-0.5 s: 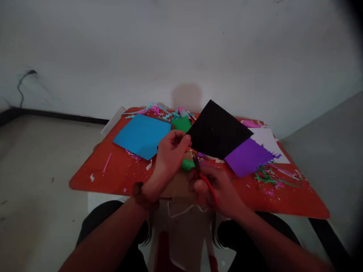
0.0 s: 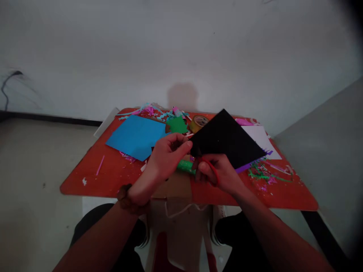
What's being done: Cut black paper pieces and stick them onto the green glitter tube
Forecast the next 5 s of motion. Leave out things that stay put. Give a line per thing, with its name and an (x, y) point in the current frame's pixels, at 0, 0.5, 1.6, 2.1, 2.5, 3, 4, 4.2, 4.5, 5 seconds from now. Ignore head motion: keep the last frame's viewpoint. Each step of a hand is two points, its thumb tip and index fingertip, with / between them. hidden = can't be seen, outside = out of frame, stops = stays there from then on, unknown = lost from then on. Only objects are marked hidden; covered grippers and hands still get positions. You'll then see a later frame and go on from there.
black paper sheet: (228, 141) (231, 137) (228, 139) (224, 140) (223, 141) (222, 141) (229, 135) (230, 133) (228, 137) (218, 141)
red-handled scissors: (206, 165) (207, 161) (215, 155) (216, 157) (217, 158) (220, 157) (240, 145) (243, 143) (236, 147) (233, 147)
left hand: (194, 143)/(190, 148) (198, 145)/(195, 149) (203, 141)/(202, 143) (202, 141)/(201, 147) (202, 142)/(201, 146) (205, 142)/(202, 147) (224, 128)/(224, 130) (227, 125)/(227, 127) (223, 128)/(221, 132) (219, 131)/(218, 134)
right hand: (196, 163)/(199, 175) (194, 163)/(201, 172) (205, 154)/(206, 169) (206, 158)/(212, 168) (205, 161)/(215, 167) (208, 158)/(215, 167) (223, 146)/(240, 156) (231, 140)/(231, 154) (222, 146)/(227, 156) (216, 149)/(228, 160)

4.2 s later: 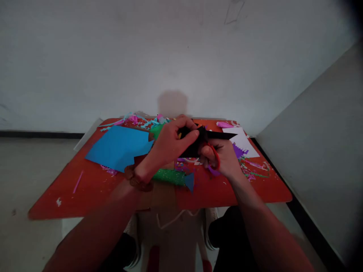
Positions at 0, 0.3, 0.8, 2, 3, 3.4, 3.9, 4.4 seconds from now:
black paper sheet: (201, 139) (199, 143) (190, 148) (181, 148) (187, 135) (204, 139) (205, 155) (204, 152)
red-handled scissors: (210, 148) (206, 152) (203, 153) (205, 156) (219, 138) (236, 131) (226, 137) (217, 159)
small black paper circle: hidden hidden hidden hidden (193, 117) (183, 117) (166, 150) (142, 161)
left hand: (197, 133)/(196, 135) (194, 136)/(192, 139) (190, 139)/(189, 142) (189, 141)/(188, 142) (192, 120)/(190, 121) (184, 116)/(183, 120) (169, 149)/(167, 148) (146, 160)/(142, 161)
right hand: (197, 147)/(205, 159) (190, 154)/(201, 161) (186, 157)/(202, 165) (188, 159)/(208, 163) (203, 134)/(214, 134) (220, 130)/(227, 131) (221, 139)/(226, 135) (215, 157)/(215, 156)

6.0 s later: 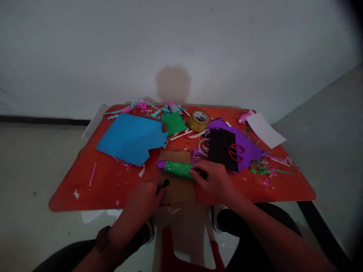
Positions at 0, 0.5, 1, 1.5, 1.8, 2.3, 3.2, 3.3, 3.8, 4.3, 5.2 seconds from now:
thin white tape roll: (205, 147) (205, 147) (205, 147) (205, 147) (205, 147) (205, 147) (205, 147) (205, 147) (205, 147) (204, 145) (200, 138)
small purple paper scrap: (196, 153) (196, 153) (196, 153) (196, 153) (196, 153) (196, 153) (196, 153) (196, 153) (196, 153) (196, 153) (183, 143)
left hand: (162, 186)/(160, 191) (161, 179)/(156, 185) (152, 149)/(150, 150) (149, 153)/(152, 152) (153, 162)/(159, 162) (157, 163)/(162, 164) (155, 160)/(158, 162) (155, 160)/(158, 161) (155, 159)/(157, 161) (155, 155)/(157, 156) (182, 144)/(183, 141)
right hand: (191, 170)/(190, 174) (217, 145)/(217, 150) (208, 150)/(208, 151) (178, 176)/(176, 162) (178, 178)/(178, 165) (177, 177)/(176, 166) (181, 176)/(178, 164) (181, 175)/(179, 164) (185, 164)/(185, 156) (206, 151)/(206, 154) (202, 142)/(204, 146)

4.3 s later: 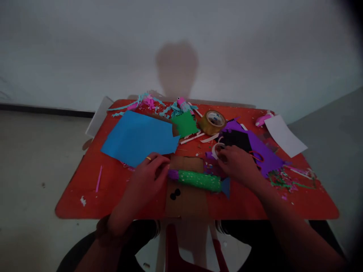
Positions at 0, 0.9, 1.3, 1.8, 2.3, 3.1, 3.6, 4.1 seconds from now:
small purple paper scrap: (209, 156) (198, 148) (195, 150) (195, 151) (196, 148) stops
left hand: (168, 165)/(170, 165) (196, 151)/(197, 148) (192, 149)/(198, 143) (188, 150)/(195, 150) (187, 144)/(191, 145) (193, 144)/(194, 147) (213, 156)/(209, 155) (212, 149)/(209, 151)
right hand: (220, 158)/(221, 161) (222, 152)/(223, 157) (225, 150)/(224, 154) (225, 151)/(224, 155) (224, 153)/(223, 156) (217, 154)/(216, 155) (213, 158)/(211, 158) (219, 158)/(215, 153)

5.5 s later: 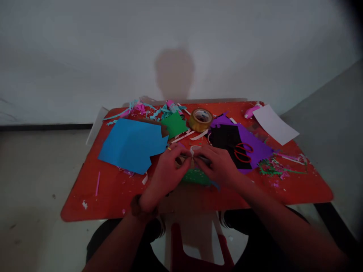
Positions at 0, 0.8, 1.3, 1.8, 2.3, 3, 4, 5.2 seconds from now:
red-handled scissors: (242, 151) (242, 151) (242, 151) (242, 151) (242, 151) (242, 151) (189, 172) (189, 171)
thin white tape roll: (197, 152) (203, 145) (195, 147) (190, 151) stops
left hand: (189, 158)/(191, 159) (188, 151)/(184, 154) (177, 146)/(175, 147) (180, 152)/(176, 144) (185, 156)/(183, 153) (185, 150)/(181, 152) (177, 155)/(174, 157) (180, 157)/(176, 158)
right hand: (196, 158)/(194, 159) (193, 157)/(189, 158) (191, 155)/(187, 155) (189, 159)/(185, 159) (190, 156)/(188, 159) (242, 153)/(238, 144) (179, 179)/(194, 167) (179, 179)/(196, 168)

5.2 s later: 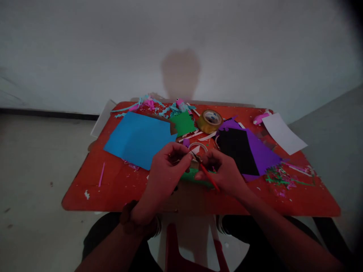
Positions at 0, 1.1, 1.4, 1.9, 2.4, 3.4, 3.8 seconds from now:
red-handled scissors: (204, 169) (209, 172) (207, 178) (232, 157) (237, 162) (233, 171) (233, 171)
small white tape piece: (196, 150) (197, 150) (187, 148) (171, 140) (167, 158) (166, 180) (162, 178)
small white tape piece: (192, 155) (192, 157) (193, 158) (179, 151) (173, 175) (175, 198) (172, 189)
left hand: (193, 155)/(189, 156) (189, 156)/(192, 145) (194, 152)/(188, 140) (181, 148)/(172, 135) (176, 172)/(170, 155) (169, 197)/(167, 177) (169, 191)/(163, 175)
right hand: (190, 177)/(207, 168) (195, 177)/(212, 173) (196, 181)/(212, 176) (229, 158)/(233, 156) (240, 160)/(241, 161) (180, 196)/(179, 199) (175, 186)/(176, 189)

